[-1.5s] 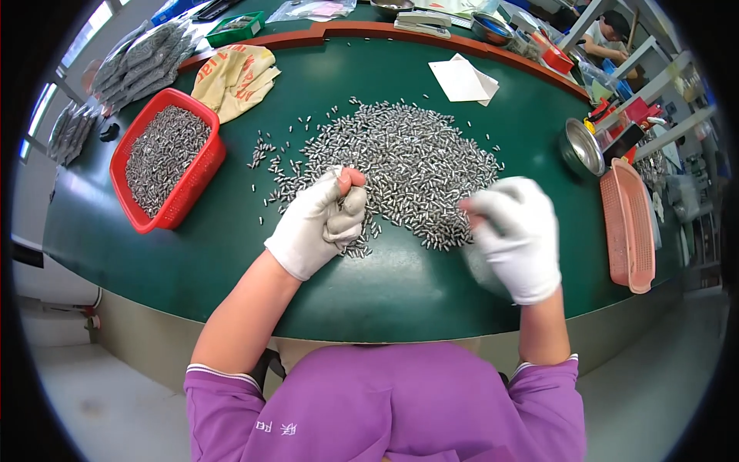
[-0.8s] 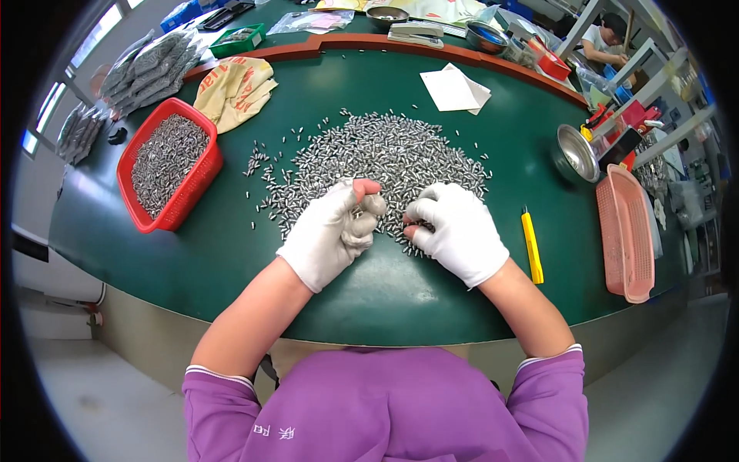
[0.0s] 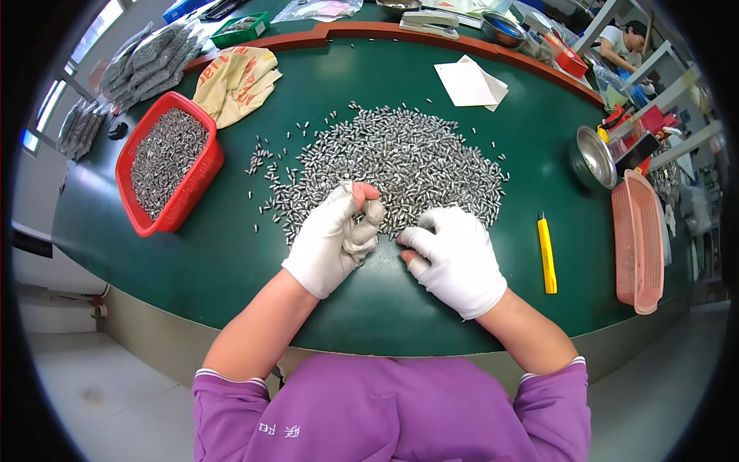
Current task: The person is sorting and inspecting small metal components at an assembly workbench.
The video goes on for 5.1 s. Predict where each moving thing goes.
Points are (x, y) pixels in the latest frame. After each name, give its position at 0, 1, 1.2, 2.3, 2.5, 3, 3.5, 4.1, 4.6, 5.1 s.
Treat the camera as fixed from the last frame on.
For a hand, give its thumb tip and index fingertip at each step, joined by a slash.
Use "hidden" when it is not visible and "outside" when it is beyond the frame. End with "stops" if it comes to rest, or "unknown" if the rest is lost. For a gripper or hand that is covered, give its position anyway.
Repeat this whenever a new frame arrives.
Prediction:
left hand: (355, 187)/(369, 195) (408, 240)/(414, 236) (409, 241)/(414, 241) (392, 218)/(402, 216) (391, 224)/(401, 220) (388, 219)/(399, 220) (412, 244)/(412, 246) (410, 239)/(408, 247) (392, 218)/(406, 230) (396, 230)/(400, 230)
right hand: (412, 254)/(409, 241) (415, 251)/(421, 236) (416, 250)/(420, 232) (427, 262)/(425, 254) (432, 249)/(434, 242) (424, 257)/(422, 249) (423, 244)/(423, 234) (427, 249)/(427, 239) (431, 243)/(433, 234) (420, 250)/(422, 240)

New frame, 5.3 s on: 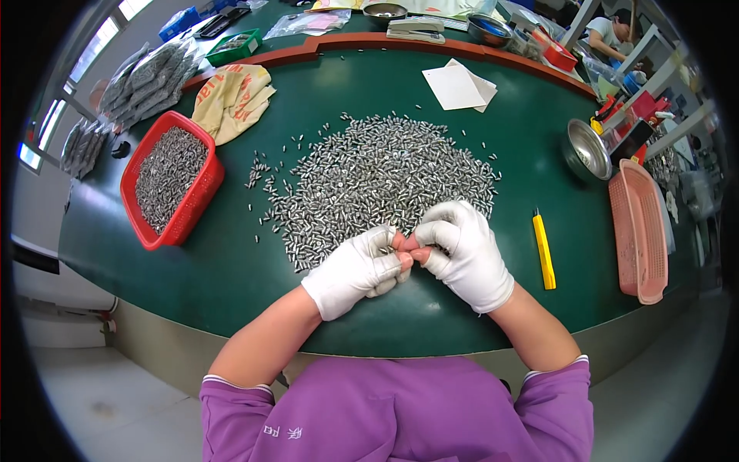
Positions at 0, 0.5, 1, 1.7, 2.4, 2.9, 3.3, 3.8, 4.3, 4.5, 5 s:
handful of small metal components: hidden hidden hidden hidden hidden hidden hidden (380, 266) (370, 246) (371, 250) (372, 253)
small metal component: hidden hidden hidden hidden hidden (412, 242) (402, 244) (397, 244) hidden hidden hidden
left hand: (408, 254)/(406, 256) (401, 242)/(407, 254) (401, 247)/(408, 249) (397, 241)/(409, 252) (394, 240)/(406, 241) (402, 245)/(408, 250) (397, 242)/(409, 251) (393, 239)/(406, 250) (376, 221)/(387, 229) (377, 220)/(388, 228) (381, 228)/(391, 229)

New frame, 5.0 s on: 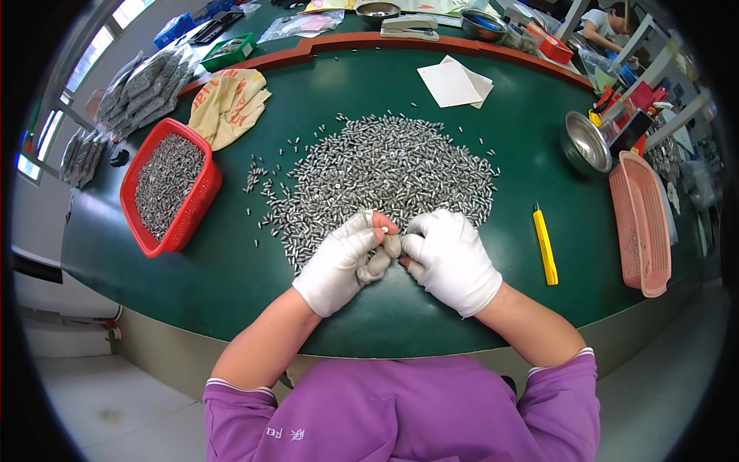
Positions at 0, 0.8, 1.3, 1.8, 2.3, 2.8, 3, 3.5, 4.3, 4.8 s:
small metal component: hidden hidden hidden hidden hidden (406, 248) (401, 246) (390, 236) hidden hidden
left hand: (379, 229)/(390, 229) (391, 237)/(398, 241) (387, 232)/(398, 241) (400, 244)/(401, 248) (391, 236)/(400, 246) (402, 249)/(405, 244) (397, 246)/(403, 244) (381, 226)/(398, 238) (398, 243)/(407, 249) (388, 231)/(401, 244)
right hand: (408, 258)/(408, 248) (416, 256)/(416, 242) (415, 253)/(416, 241) (422, 243)/(421, 231) (415, 257)/(417, 249) (411, 253)/(414, 239) (424, 244)/(424, 230) (424, 246)/(424, 237) (411, 256)/(419, 241) (413, 255)/(414, 243)

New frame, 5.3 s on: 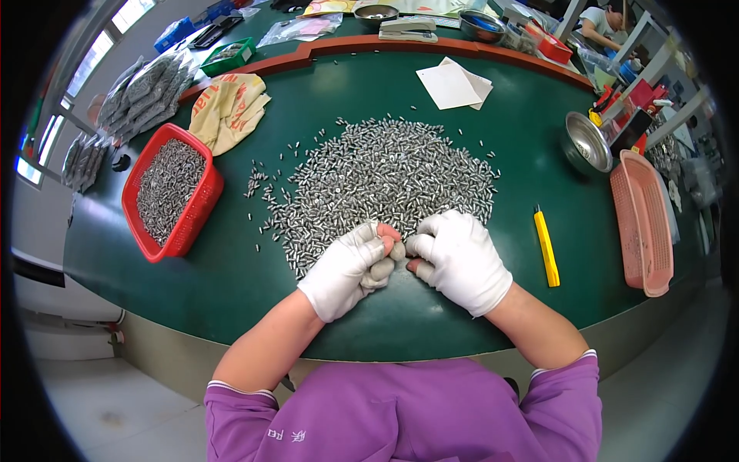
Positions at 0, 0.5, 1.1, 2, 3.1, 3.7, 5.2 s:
handful of small metal components: hidden hidden hidden hidden (380, 259) (370, 247) (376, 258)
left hand: (387, 237)/(395, 237) (387, 236)/(395, 238) (400, 250)/(405, 254) (401, 248)/(404, 249) (383, 230)/(399, 244) (368, 221)/(379, 231) (379, 232)/(393, 242)
right hand: (414, 264)/(419, 253) (416, 254)/(418, 247) (413, 253)/(415, 244) (412, 253)/(415, 242) (413, 257)/(416, 246) (417, 259)/(419, 250) (407, 272)/(405, 260)

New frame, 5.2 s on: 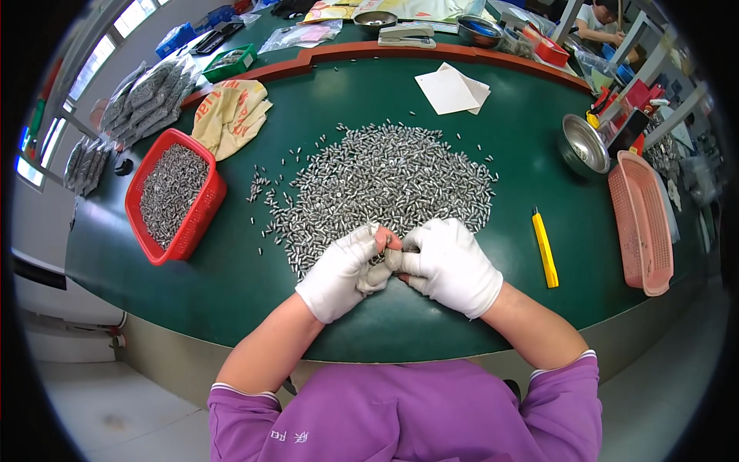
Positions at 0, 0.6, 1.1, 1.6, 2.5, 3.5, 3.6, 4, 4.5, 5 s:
handful of small metal components: (376, 260) (378, 259) (384, 264) hidden hidden (384, 274) (384, 274) hidden hidden hidden
left hand: (379, 235)/(393, 245) (378, 230)/(393, 240) (386, 239)/(401, 254) (399, 252)/(405, 252) (394, 245)/(402, 249) (394, 249)/(408, 258) stops
right hand: (407, 275)/(405, 263) (422, 240)/(425, 228) (417, 248)/(421, 236) (416, 251)/(417, 238) (415, 247)/(420, 236) (416, 260)/(412, 244) (416, 258)/(413, 243) (415, 252)/(417, 242) (416, 252)/(413, 239) (417, 255)/(418, 246)

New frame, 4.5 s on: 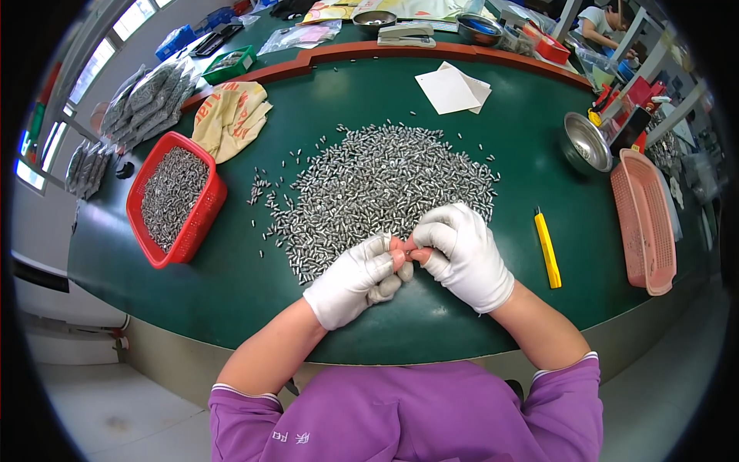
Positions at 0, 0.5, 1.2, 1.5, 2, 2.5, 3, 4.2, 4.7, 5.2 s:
small metal component: hidden hidden (404, 281) (402, 280) (409, 259) (404, 256) hidden hidden hidden hidden
left hand: (400, 253)/(409, 254) (400, 253)/(405, 257) (385, 242)/(393, 243) (378, 238)/(385, 233) (405, 260)/(404, 258) (401, 254)/(405, 261) (406, 260)/(414, 270) (400, 270)/(412, 278) (398, 266)/(410, 271) (405, 275)/(415, 269)
right hand: (417, 253)/(415, 241) (419, 256)/(419, 248) (414, 271)/(414, 260) (411, 280)/(410, 271) (417, 261)/(419, 247) (456, 263)/(455, 254) (441, 277)/(439, 267) (443, 268)/(441, 257) (433, 270)/(432, 265) (418, 277)/(422, 264)

